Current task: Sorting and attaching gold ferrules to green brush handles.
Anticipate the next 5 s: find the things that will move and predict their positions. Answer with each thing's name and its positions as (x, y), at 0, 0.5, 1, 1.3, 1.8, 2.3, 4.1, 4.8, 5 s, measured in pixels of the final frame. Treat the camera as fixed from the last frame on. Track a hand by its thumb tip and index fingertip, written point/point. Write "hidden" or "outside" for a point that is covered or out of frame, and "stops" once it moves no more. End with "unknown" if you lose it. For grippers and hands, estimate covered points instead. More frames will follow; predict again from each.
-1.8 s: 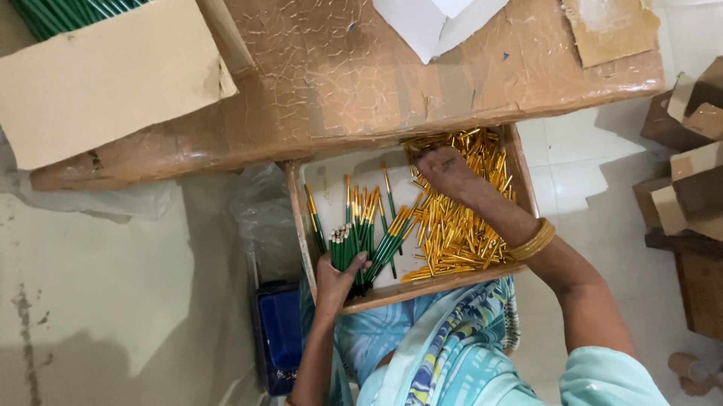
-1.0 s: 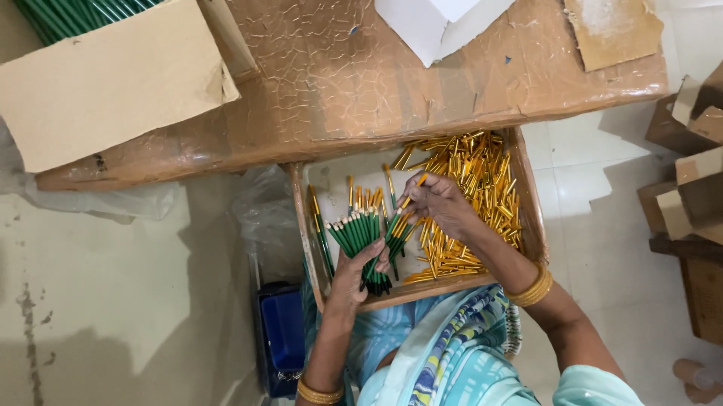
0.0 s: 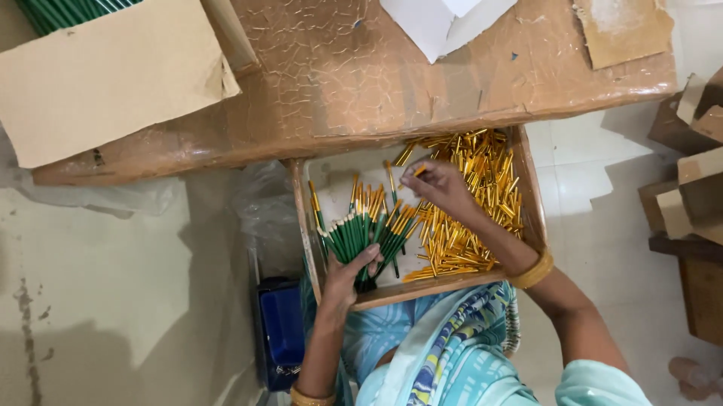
bundle of green brush handles: (351, 241) (363, 243) (348, 253) (349, 242) (354, 236) (368, 250) (349, 244) (355, 242) (355, 241)
gold ferrule brush tip: (411, 177) (409, 204) hidden hidden hidden hidden hidden hidden hidden
gold ferrule brush tip: hidden hidden hidden hidden (409, 186) (400, 207) hidden hidden hidden
left hand: (374, 247)/(373, 240) (390, 245)/(385, 238) (367, 256)/(362, 246) (369, 246)/(364, 242) (376, 244)/(378, 232) (384, 249)/(380, 240) (366, 245)/(358, 236) (374, 249)/(379, 241) (375, 249)/(379, 242)
right hand: (406, 181)/(405, 181) (408, 201)/(408, 205) (414, 166)/(399, 155) (415, 163)/(400, 146) (410, 184)/(407, 186) (400, 206)/(400, 212) (440, 148)/(445, 161) (410, 198)/(406, 200) (412, 195)/(408, 199)

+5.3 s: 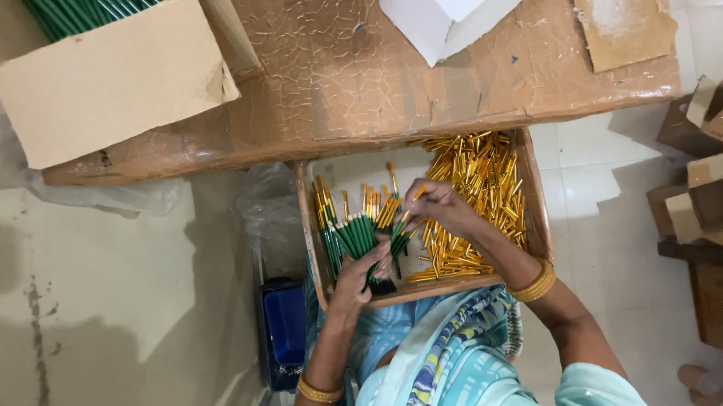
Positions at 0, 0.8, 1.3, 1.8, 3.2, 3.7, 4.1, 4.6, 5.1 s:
bundle of green brush handles: (360, 239) (348, 257) (356, 241) (387, 253) (367, 235) (364, 250) (342, 248) (362, 242) (357, 258)
gold ferrule brush tip: hidden hidden (419, 189) (412, 210) hidden hidden hidden hidden hidden
gold ferrule brush tip: hidden hidden hidden hidden hidden hidden (415, 158) (413, 201) hidden
left hand: (383, 246)/(386, 240) (363, 256)/(357, 249) (381, 244)/(382, 233) (389, 254)/(384, 242) (386, 247)/(388, 239) (372, 253)/(366, 240) (365, 249)/(365, 244) (386, 248)/(387, 239) (363, 266)/(352, 245)
right hand: (412, 201)/(409, 204) (428, 188)/(423, 180) (422, 187)/(419, 189) (409, 208)/(409, 213) (421, 200)/(420, 202) (416, 184)/(409, 170) (409, 165)/(407, 158) (412, 200)/(409, 203) (427, 183)/(420, 176)

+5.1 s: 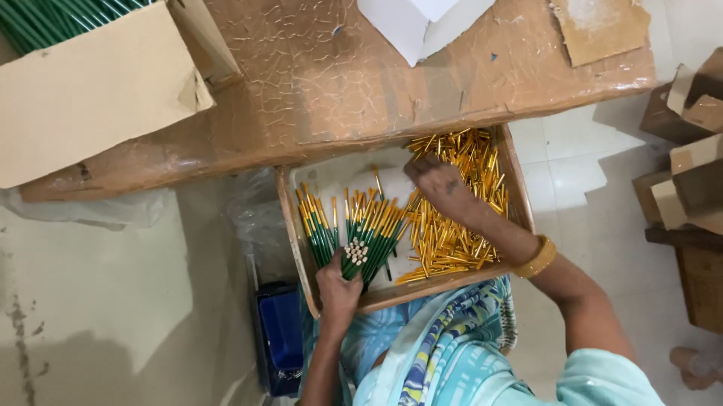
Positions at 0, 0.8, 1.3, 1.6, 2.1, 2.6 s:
bundle of green brush handles: (352, 261) (350, 242) (359, 245) (379, 255) (344, 253) (354, 244)
gold ferrule brush tip: hidden (413, 187) (412, 199) (405, 210) hidden hidden
left hand: (358, 269)/(347, 248) (372, 243)/(375, 229) (386, 247)/(386, 235) (378, 263)/(377, 238) (364, 255)/(364, 244) (381, 250)/(380, 245)
right hand: (419, 184)/(412, 177) (406, 191)/(404, 187) (410, 196)/(409, 197) (403, 207)/(402, 211) (399, 180)/(401, 176) (401, 205)/(399, 208)

